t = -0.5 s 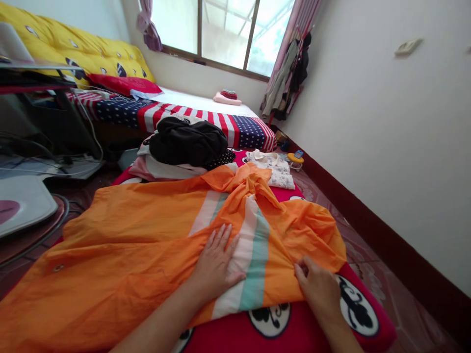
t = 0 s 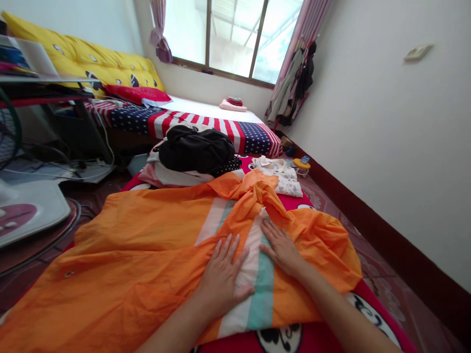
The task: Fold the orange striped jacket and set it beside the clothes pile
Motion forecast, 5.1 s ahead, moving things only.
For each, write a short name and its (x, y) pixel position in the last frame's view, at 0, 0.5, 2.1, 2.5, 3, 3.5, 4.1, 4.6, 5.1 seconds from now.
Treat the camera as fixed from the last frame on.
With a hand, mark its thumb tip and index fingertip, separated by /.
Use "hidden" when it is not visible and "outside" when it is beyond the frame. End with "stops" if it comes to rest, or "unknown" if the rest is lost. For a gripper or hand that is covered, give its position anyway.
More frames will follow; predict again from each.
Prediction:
orange striped hooded jacket: (206, 255) (209, 251) (202, 262) (206, 263) (206, 268) (209, 269) (207, 259) (210, 265) (208, 267)
left hand: (253, 291)/(250, 249) (251, 290)/(251, 249) (250, 247)/(268, 252) (240, 242)/(260, 246) (249, 243)/(249, 235) (249, 183)/(248, 175) (244, 274)/(255, 251) (248, 238)/(228, 205) (235, 283)/(249, 282)
right hand: (259, 245)/(258, 227) (273, 200)/(276, 195) outside (280, 273)/(274, 265) (300, 240)/(295, 242) (297, 178)/(297, 173) (307, 255)/(301, 251) (311, 255)/(316, 217) (326, 276)/(320, 274)

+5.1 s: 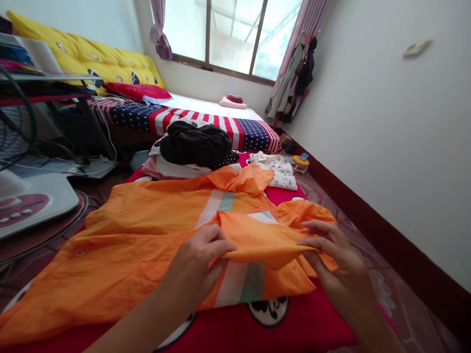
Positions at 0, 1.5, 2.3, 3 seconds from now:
left hand: (227, 255)/(239, 254) (234, 218)/(239, 211) (249, 240)/(249, 221) (245, 240)/(241, 218)
right hand: (305, 248)/(301, 247) (271, 216)/(271, 208) (247, 230)/(249, 215) (260, 226)/(260, 208)

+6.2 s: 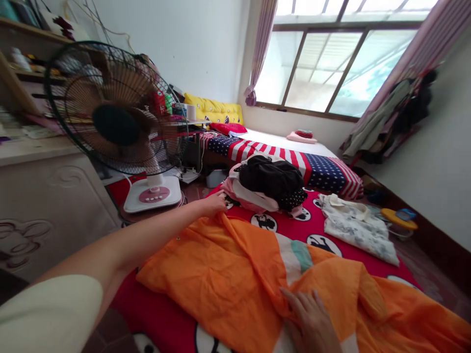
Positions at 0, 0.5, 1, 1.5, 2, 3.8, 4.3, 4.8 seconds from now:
orange striped hooded jacket: (269, 289) (270, 296) (270, 295) (261, 290) (261, 285) (259, 292) (262, 298) (274, 304)
left hand: (219, 211)/(223, 214) (197, 204)/(195, 209) (181, 233)/(182, 238) (200, 213)/(194, 210) (192, 209)/(189, 207) (298, 267)/(306, 258) (305, 281)/(317, 275) (343, 333)/(355, 349)
right hand: (289, 314)/(280, 292) (310, 320)/(304, 303) (312, 337)/(308, 344) (263, 307)/(260, 296) (265, 301)/(263, 303) (354, 278)/(353, 287) outside outside

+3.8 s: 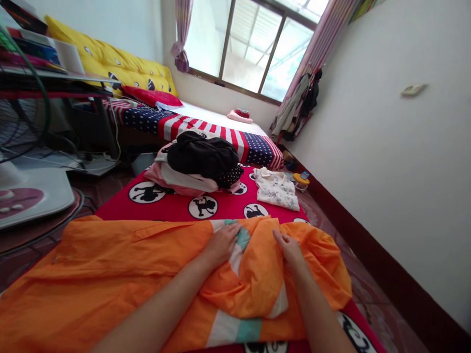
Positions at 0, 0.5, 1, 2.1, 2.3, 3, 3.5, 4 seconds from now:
orange striped hooded jacket: (202, 275) (205, 279) (213, 284) (208, 292) (210, 295) (207, 278) (209, 276) (208, 283)
left hand: (236, 237)/(243, 226) (243, 246)/(251, 238) (264, 282)/(273, 287) (240, 331)/(240, 257) (231, 333)/(253, 322) (239, 217)/(233, 217) (238, 241)/(226, 217) (244, 251)/(247, 234)
right hand: (274, 231)/(274, 238) (373, 315)/(348, 291) (388, 339)/(376, 306) (307, 295)/(298, 287) (324, 325)/(321, 321) (262, 221)/(266, 214) (263, 236)/(264, 222) (249, 242)/(242, 229)

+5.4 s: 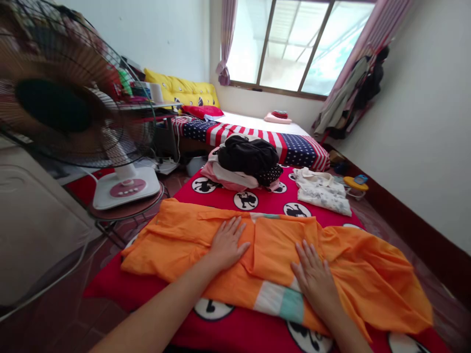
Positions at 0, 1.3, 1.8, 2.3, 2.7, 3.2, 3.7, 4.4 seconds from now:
orange striped hooded jacket: (258, 260) (257, 249) (256, 250) (256, 250) (256, 250) (260, 252) (271, 259) (284, 269)
left hand: (249, 243)/(246, 224) (175, 203)/(170, 204) (165, 225)/(172, 219) (149, 246)/(153, 244) (108, 263)/(106, 258) (131, 267)/(132, 259) (208, 218)/(220, 208) (275, 258)/(278, 237)
right hand: (295, 263)/(297, 246) (296, 272)/(293, 253) (292, 265)/(289, 248) (239, 255)/(236, 254) (140, 292)/(145, 246) (171, 233)/(168, 229) (239, 227)/(231, 220) (310, 276)/(317, 264)

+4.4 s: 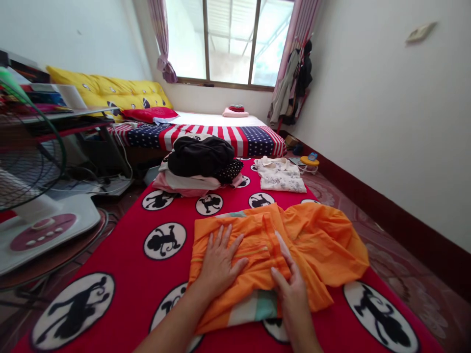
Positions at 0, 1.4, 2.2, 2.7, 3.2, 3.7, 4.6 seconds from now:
orange striped hooded jacket: (261, 260) (267, 259) (267, 260) (270, 259) (250, 263) (254, 260) (261, 250)
left hand: (244, 258)/(244, 235) (206, 259)/(207, 256) (271, 256)/(265, 233) (271, 256)/(266, 233) (199, 233)/(199, 224) (210, 245)/(210, 230) (186, 236)/(162, 210)
right hand: (276, 266)/(282, 250) (200, 217)/(199, 216) (341, 232)/(358, 231) (348, 215)/(352, 213) (249, 252)/(245, 245) (202, 317)/(224, 255) (273, 261)/(269, 254)

